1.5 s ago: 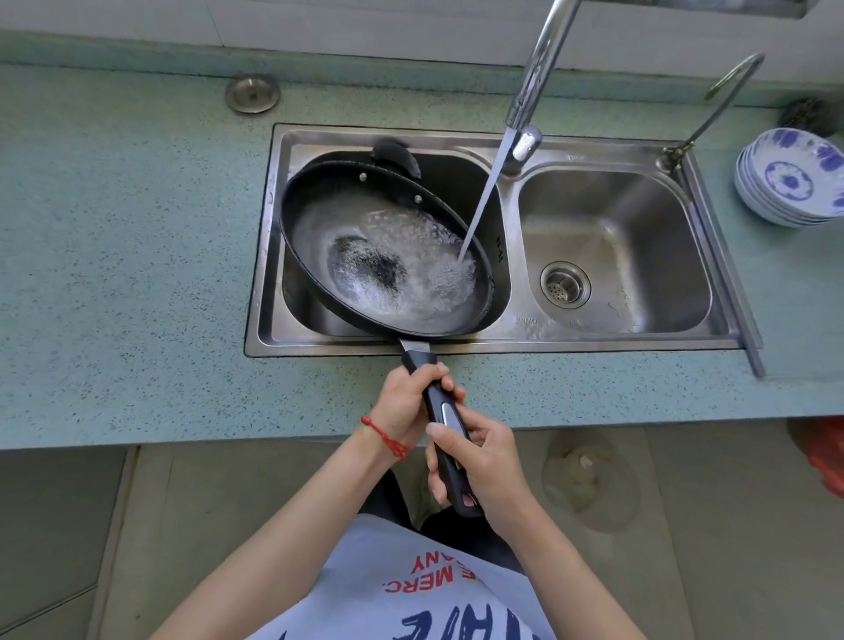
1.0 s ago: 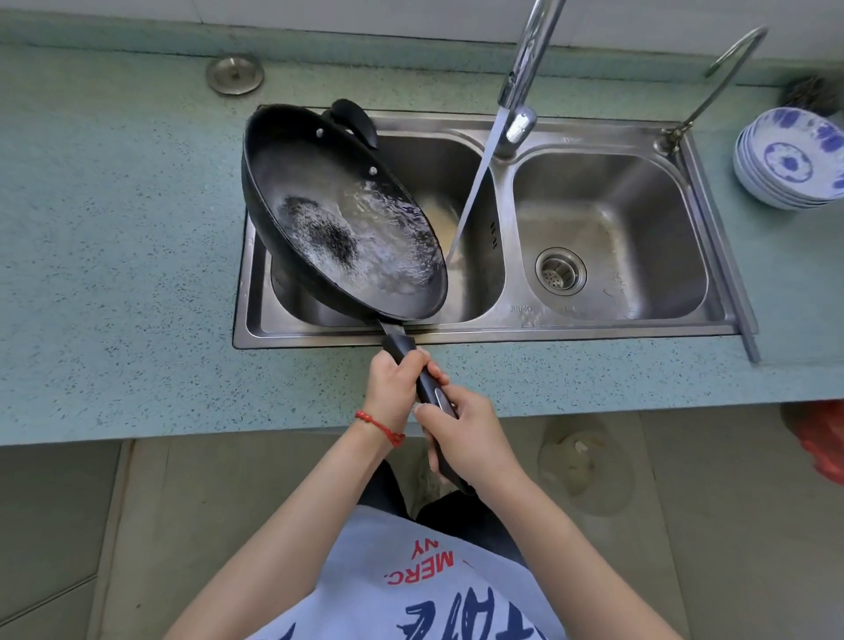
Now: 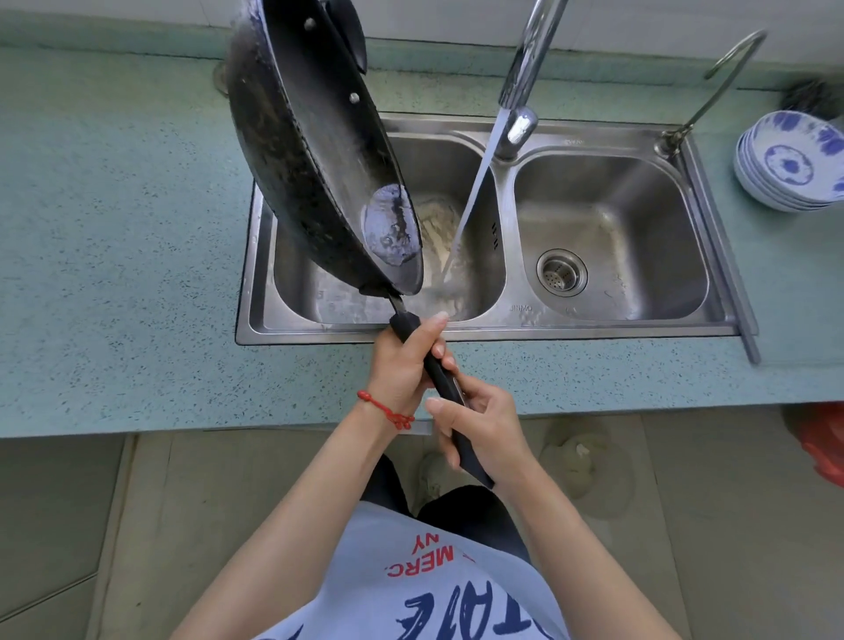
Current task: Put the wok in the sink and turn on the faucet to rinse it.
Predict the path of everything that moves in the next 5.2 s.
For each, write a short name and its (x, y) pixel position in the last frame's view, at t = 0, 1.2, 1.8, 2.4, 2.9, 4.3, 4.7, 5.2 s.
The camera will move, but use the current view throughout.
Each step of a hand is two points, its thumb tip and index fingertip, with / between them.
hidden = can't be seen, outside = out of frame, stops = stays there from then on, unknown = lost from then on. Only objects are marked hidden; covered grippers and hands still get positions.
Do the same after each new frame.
black wok with long handle: (323, 152) (381, 184) (412, 228) (444, 227) (449, 227) (446, 227) (421, 223) (435, 222)
left hand: (450, 311)/(436, 346) (443, 320)/(439, 341) (462, 327)/(455, 345) (484, 316)/(481, 334) (489, 315)/(487, 335) (488, 318)/(483, 337) (467, 311)/(462, 328) (480, 311)/(474, 331)
right hand: (424, 403)/(433, 412) (428, 401)/(438, 413) (437, 405)/(441, 401) (458, 386)/(458, 390) (463, 382)/(461, 387) (463, 390)/(462, 394) (446, 386)/(444, 390) (453, 384)/(451, 388)

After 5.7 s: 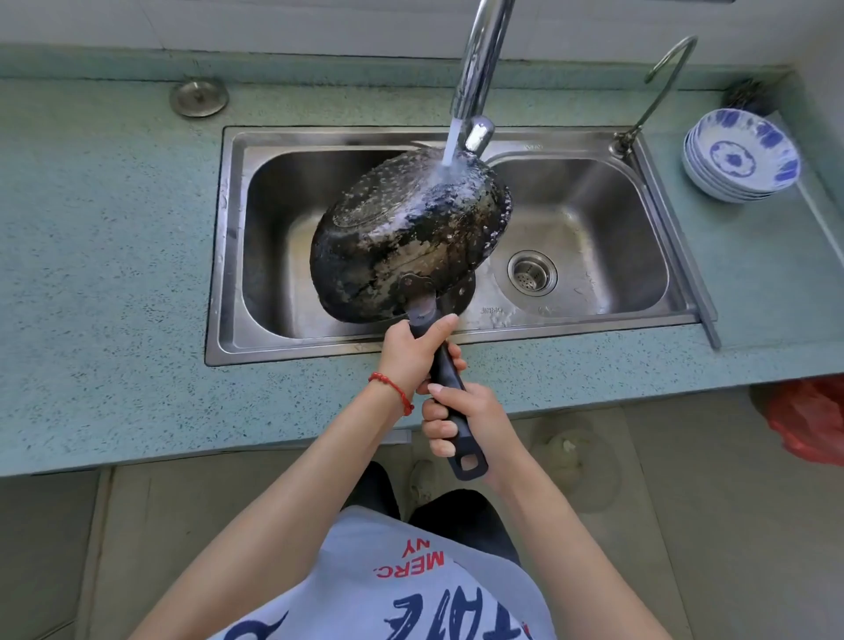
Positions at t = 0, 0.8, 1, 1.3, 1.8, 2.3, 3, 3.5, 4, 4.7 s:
black wok with long handle: (410, 235) (379, 228) (358, 224) (321, 215) (315, 207) (296, 203) (300, 172) (316, 182) (321, 175) (352, 210)
left hand: (454, 316)/(449, 334) (444, 306)/(442, 326) (439, 310)/(439, 335) (433, 306)/(433, 337) (413, 288)/(421, 312) (427, 307)/(422, 326) (431, 306)/(426, 346) (413, 312)/(418, 333) (420, 310)/(422, 342) (431, 331)/(430, 356)
right hand: (424, 388)/(428, 393) (416, 373)/(415, 377) (413, 384)/(418, 395) (417, 365)/(426, 389) (408, 371)/(421, 403) (421, 378)/(420, 408) (426, 373)/(425, 416) (422, 375)/(413, 416) (420, 368)/(419, 403) (429, 378)/(427, 419)

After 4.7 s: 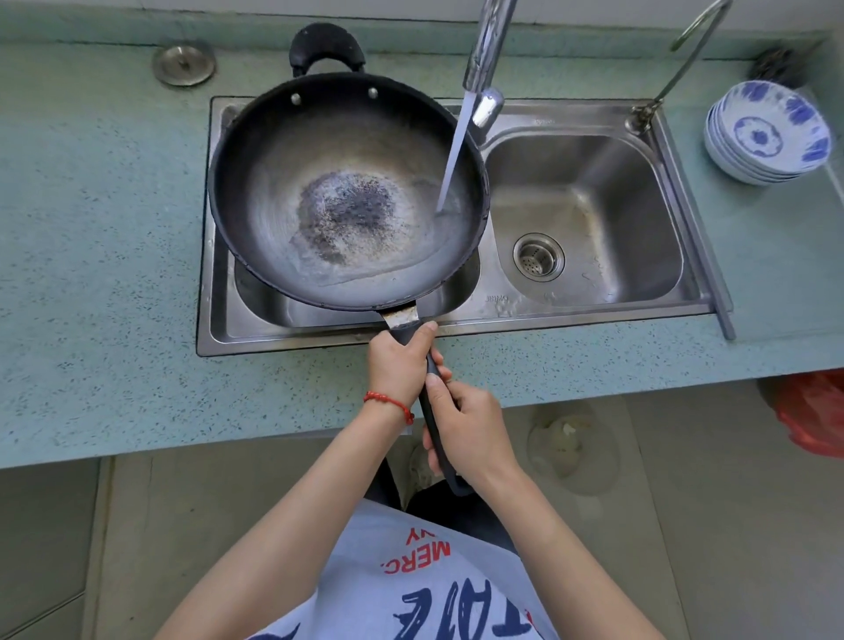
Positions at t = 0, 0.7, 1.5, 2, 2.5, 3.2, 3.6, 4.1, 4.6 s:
black wok with long handle: (348, 193) (357, 239) (357, 249) (355, 251) (354, 260) (361, 254) (380, 248) (387, 245) (387, 243)
left hand: (433, 323)/(433, 351) (429, 347)/(425, 364) (429, 348)/(420, 363) (422, 332)/(412, 347) (407, 311)/(395, 327) (398, 311)/(398, 331) (383, 308)/(384, 331) (376, 316)/(386, 332) (379, 317)/(389, 330)
right hand: (431, 375)/(429, 418) (420, 392)/(418, 431) (411, 387)/(408, 427) (401, 365)/(397, 396) (389, 333)/(387, 364) (435, 304)/(432, 299) (481, 224)/(472, 235) (479, 119)/(471, 132) (475, 134)/(469, 151)

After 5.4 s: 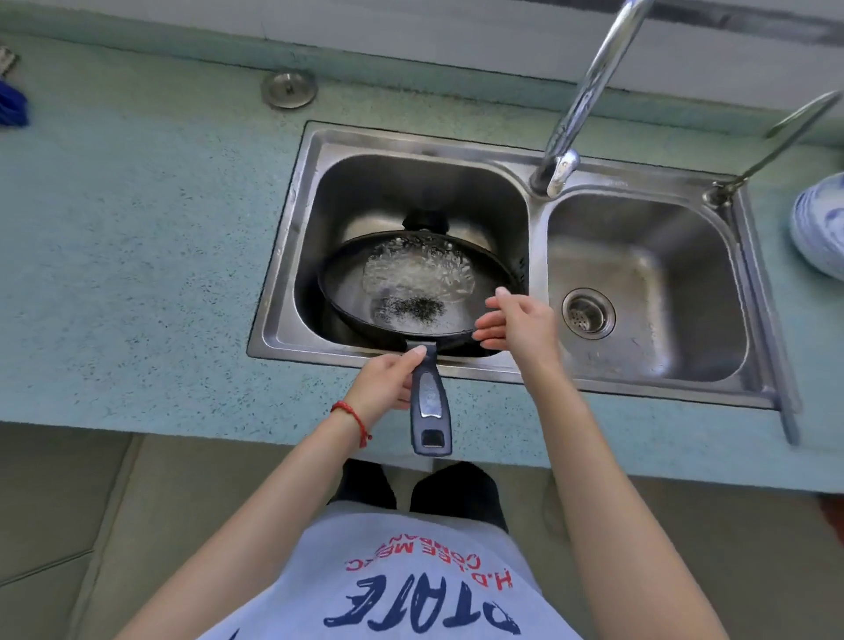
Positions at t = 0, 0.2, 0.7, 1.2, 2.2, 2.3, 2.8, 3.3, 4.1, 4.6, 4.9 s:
black wok with long handle: (415, 290) (410, 288) (403, 289) (403, 286) (387, 251) (383, 240) (371, 186) (398, 179) (410, 207) (416, 216) (414, 214)
left hand: (421, 346)/(421, 371) (429, 346)/(420, 373) (442, 347)/(434, 372) (438, 351)/(445, 371) (453, 379)/(450, 393) (455, 381)/(452, 395) (449, 364)/(445, 393) (445, 352)/(434, 363) (448, 361)/(432, 360) (454, 369)/(439, 370) (454, 371)/(440, 372)
right hand: (499, 289)/(484, 306) (465, 327)/(455, 349) (425, 360)/(419, 386) (430, 376)/(431, 396) (422, 434)/(419, 431) (425, 441)/(418, 430) (424, 436)/(411, 411) (431, 401)/(413, 414) (421, 422)/(412, 424) (429, 429)/(422, 432) (430, 431)/(421, 430)

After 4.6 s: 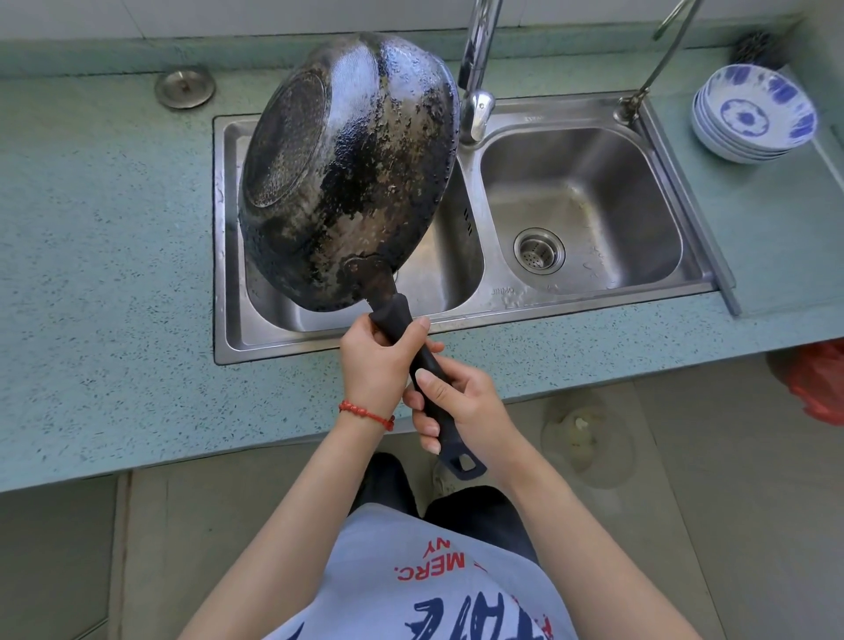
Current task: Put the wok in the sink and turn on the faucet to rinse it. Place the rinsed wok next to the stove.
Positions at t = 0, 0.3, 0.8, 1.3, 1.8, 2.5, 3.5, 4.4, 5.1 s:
black wok with long handle: (350, 172) (347, 169) (343, 174) (341, 176) (293, 152) (254, 138) (233, 169) outside outside
left hand: (424, 315)/(411, 320) (425, 317)/(412, 322) (424, 320)/(410, 325) (423, 320)/(409, 323) (418, 315)/(420, 330) (404, 281)/(422, 306) (391, 277)/(404, 294) (286, 459)/(336, 476) outside
right hand: (414, 374)/(408, 380) (416, 375)/(407, 378) (414, 382)/(403, 378) (412, 382)/(402, 380) (411, 380)/(393, 350) (387, 327)/(401, 319) (400, 328)/(421, 359) (337, 525)/(349, 541) outside

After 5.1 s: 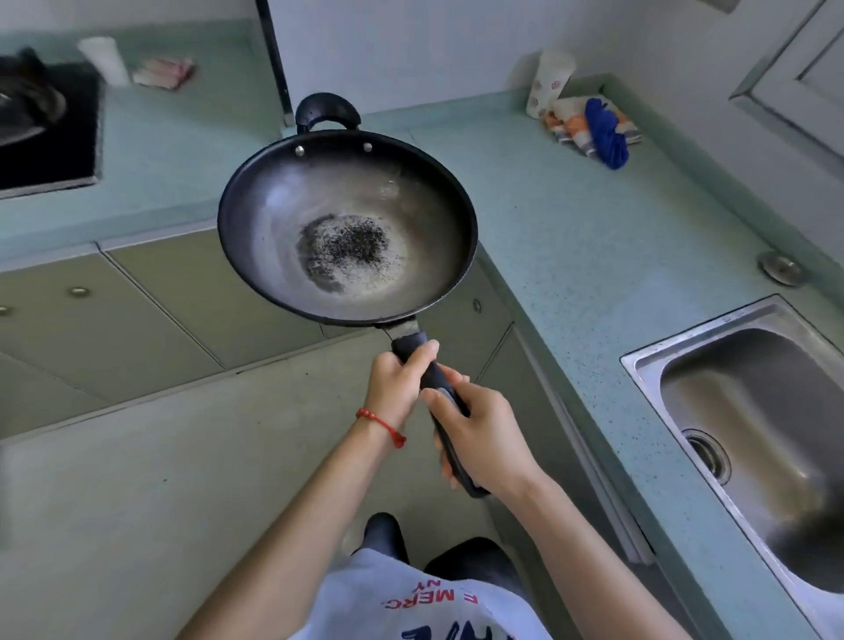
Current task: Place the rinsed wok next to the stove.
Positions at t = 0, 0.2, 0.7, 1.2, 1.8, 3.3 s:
black wok with long handle: (348, 227) (290, 210) (227, 156) (191, 93) (152, 61) (167, 54)
left hand: (437, 345)/(453, 372) (394, 322)/(405, 345) (335, 243)/(346, 254) (297, 178)/(311, 175) (238, 144)/(241, 146) (257, 111)/(259, 115)
right hand: (430, 392)/(434, 421) (381, 363)/(385, 377) (334, 271)/(336, 291) (297, 190)/(301, 195) (228, 148)/(226, 150) (258, 109)/(269, 118)

